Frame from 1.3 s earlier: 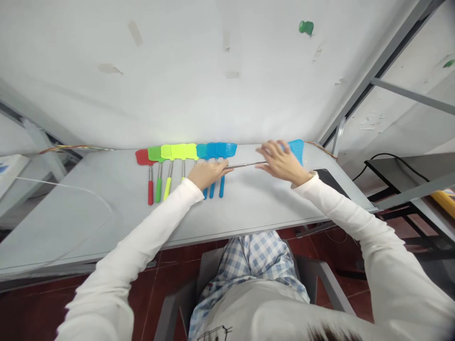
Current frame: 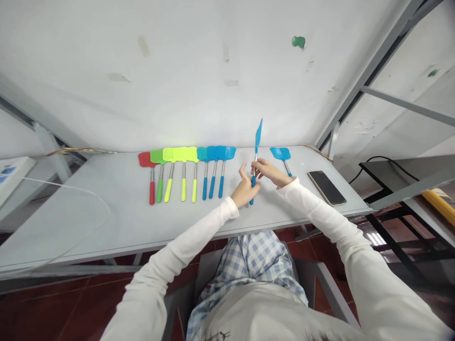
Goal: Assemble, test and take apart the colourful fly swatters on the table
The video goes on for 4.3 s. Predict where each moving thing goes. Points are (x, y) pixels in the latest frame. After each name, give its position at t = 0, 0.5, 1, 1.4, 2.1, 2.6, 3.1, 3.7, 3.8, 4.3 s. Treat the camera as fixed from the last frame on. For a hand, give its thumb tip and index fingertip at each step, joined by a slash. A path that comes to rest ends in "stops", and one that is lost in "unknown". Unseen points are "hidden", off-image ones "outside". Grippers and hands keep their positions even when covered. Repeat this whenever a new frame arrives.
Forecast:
blue telescopic fly swatter: (256, 159) (271, 163) (277, 163) stops
blue telescopic fly swatter: (224, 169) (224, 169) (240, 165) (243, 173) (250, 174) (250, 163) (246, 163) (242, 159) (242, 160) (253, 161)
left hand: (258, 183)/(249, 165) (227, 178)/(222, 174) (228, 179)/(230, 174) (229, 174)/(235, 171) (244, 175)/(243, 183) (240, 165)/(238, 162) (213, 170)/(214, 168) (203, 165)/(201, 163) (204, 167)/(203, 164) (228, 167)/(225, 164)
right hand: (252, 163)/(252, 169) (273, 167)/(275, 167) (282, 161)/(280, 153) (253, 174)/(254, 173) (272, 171)/(262, 166) (253, 165)/(256, 163) (275, 163)/(277, 162) (282, 160)/(284, 160) (283, 159)/(283, 160) (268, 159)/(268, 161)

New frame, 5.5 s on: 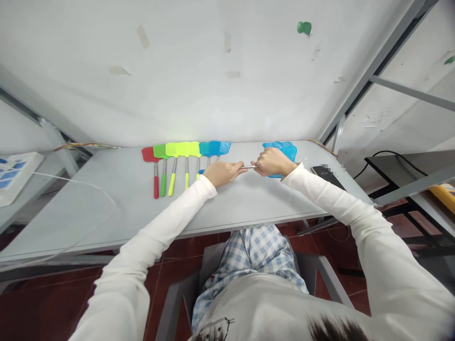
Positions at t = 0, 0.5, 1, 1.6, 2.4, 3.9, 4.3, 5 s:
blue telescopic fly swatter: (250, 168) (246, 163) (246, 157) (241, 153) (244, 150) (244, 160) (252, 155) (252, 161)
left hand: (247, 171)/(238, 169) (240, 167)/(238, 164) (243, 160)/(241, 158) (216, 158)/(210, 159) (203, 157)/(198, 158) (223, 167)/(217, 165) (221, 163)/(213, 163) (246, 165)/(236, 165)
right hand: (252, 164)/(261, 165) (251, 164)/(254, 161) (251, 158)/(251, 156) (280, 151)/(279, 150) (272, 149)/(277, 148) (270, 156)/(273, 156) (279, 150)/(285, 152) (250, 161)/(255, 161)

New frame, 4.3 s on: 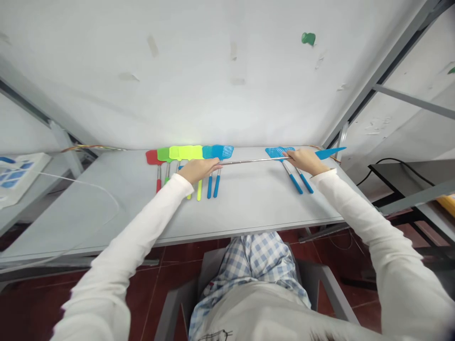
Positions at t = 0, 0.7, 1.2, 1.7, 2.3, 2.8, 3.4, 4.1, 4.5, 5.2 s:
blue telescopic fly swatter: (255, 161) (255, 167) (230, 161) (242, 164) (258, 159) (277, 168) (273, 167) stops
blue telescopic fly swatter: (220, 169) (220, 169) (220, 169) (220, 169) (220, 169) (221, 168) (246, 172) (248, 158) (280, 154) (277, 159)
left hand: (224, 168)/(216, 167) (249, 171)/(239, 170) (216, 167)/(209, 167) (235, 166)/(229, 167) (235, 169)/(233, 165) (221, 174)/(218, 173) (236, 173)/(237, 169) (228, 165)/(227, 163) (245, 163)/(244, 162) (248, 167)/(249, 162)
right hand: (282, 156)/(287, 158) (253, 167)/(257, 167) (277, 160)/(275, 146) (271, 153)/(269, 151) (262, 173)/(264, 179) (284, 182)/(285, 178) (259, 175)/(255, 172) (284, 157)/(284, 157) (263, 159)/(262, 160) (256, 161)/(258, 160)

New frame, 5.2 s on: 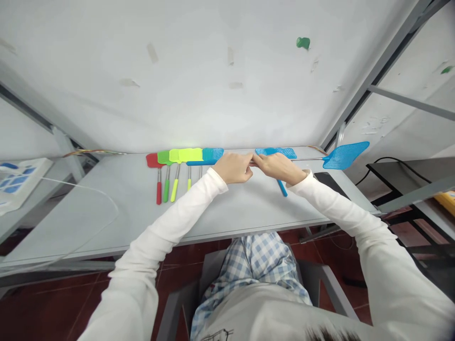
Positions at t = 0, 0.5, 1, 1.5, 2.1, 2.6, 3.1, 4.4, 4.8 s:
blue telescopic fly swatter: (274, 161) (253, 170) (252, 177) (249, 170) (249, 171) (248, 165) (250, 167) (234, 171) (241, 172)
left hand: (247, 169)/(249, 164) (236, 174)/(227, 176) (231, 177)/(226, 179) (206, 176)/(200, 180) (214, 179)/(205, 182) (211, 173)/(203, 173) (203, 174)/(196, 176) (218, 176)/(208, 176) (234, 176)/(223, 175)
right hand: (255, 163)/(257, 161) (263, 173)/(273, 169) (265, 174)/(275, 171) (287, 169)/(297, 169) (286, 170)/(295, 169) (289, 163)/(297, 163) (296, 166)/(305, 165) (286, 160)/(288, 139) (265, 156)/(263, 159)

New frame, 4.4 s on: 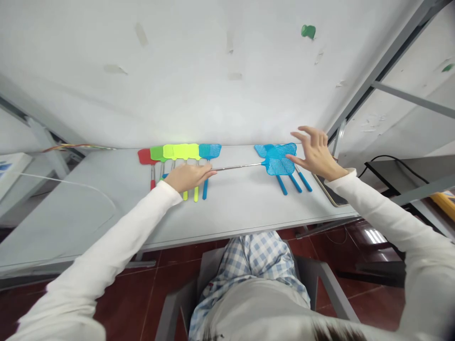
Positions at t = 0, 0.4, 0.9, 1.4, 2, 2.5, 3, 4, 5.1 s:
blue telescopic fly swatter: (233, 168) (241, 170) (232, 169) (244, 167) (256, 168) (251, 167) (245, 166) (261, 174) (244, 166)
left hand: (216, 173)/(205, 173) (233, 174)/(221, 172) (233, 173)/(222, 173) (229, 173)/(221, 175) (240, 175)/(231, 172) (239, 175)/(227, 176) (224, 176)/(216, 175) (242, 182)/(234, 181) (235, 171)/(226, 179)
right hand: (287, 156)/(289, 135) (266, 152)/(263, 156) (263, 160)/(260, 141) (270, 164)/(265, 165) (251, 172)/(259, 168) (265, 161)/(274, 166) (272, 164)/(279, 163) (254, 180)/(258, 175) (267, 139)/(263, 146)

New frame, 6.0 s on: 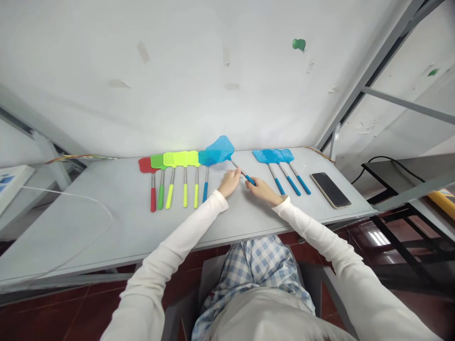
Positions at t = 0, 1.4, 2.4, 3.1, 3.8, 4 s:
blue telescopic fly swatter: (235, 166) (270, 171) stops
blue telescopic fly swatter: (207, 173) (246, 179) (240, 182) (247, 177) (237, 175) (245, 178)
left hand: (240, 169)/(245, 177) (233, 185)/(235, 181) (241, 182)/(234, 183) (225, 180)/(217, 186) (201, 185)/(197, 184) (220, 186)/(216, 184)
right hand: (246, 183)/(247, 190) (254, 179)/(250, 176) (244, 182)/(247, 182) (269, 174)/(272, 173) (278, 169)/(282, 170) (268, 172)/(273, 175)

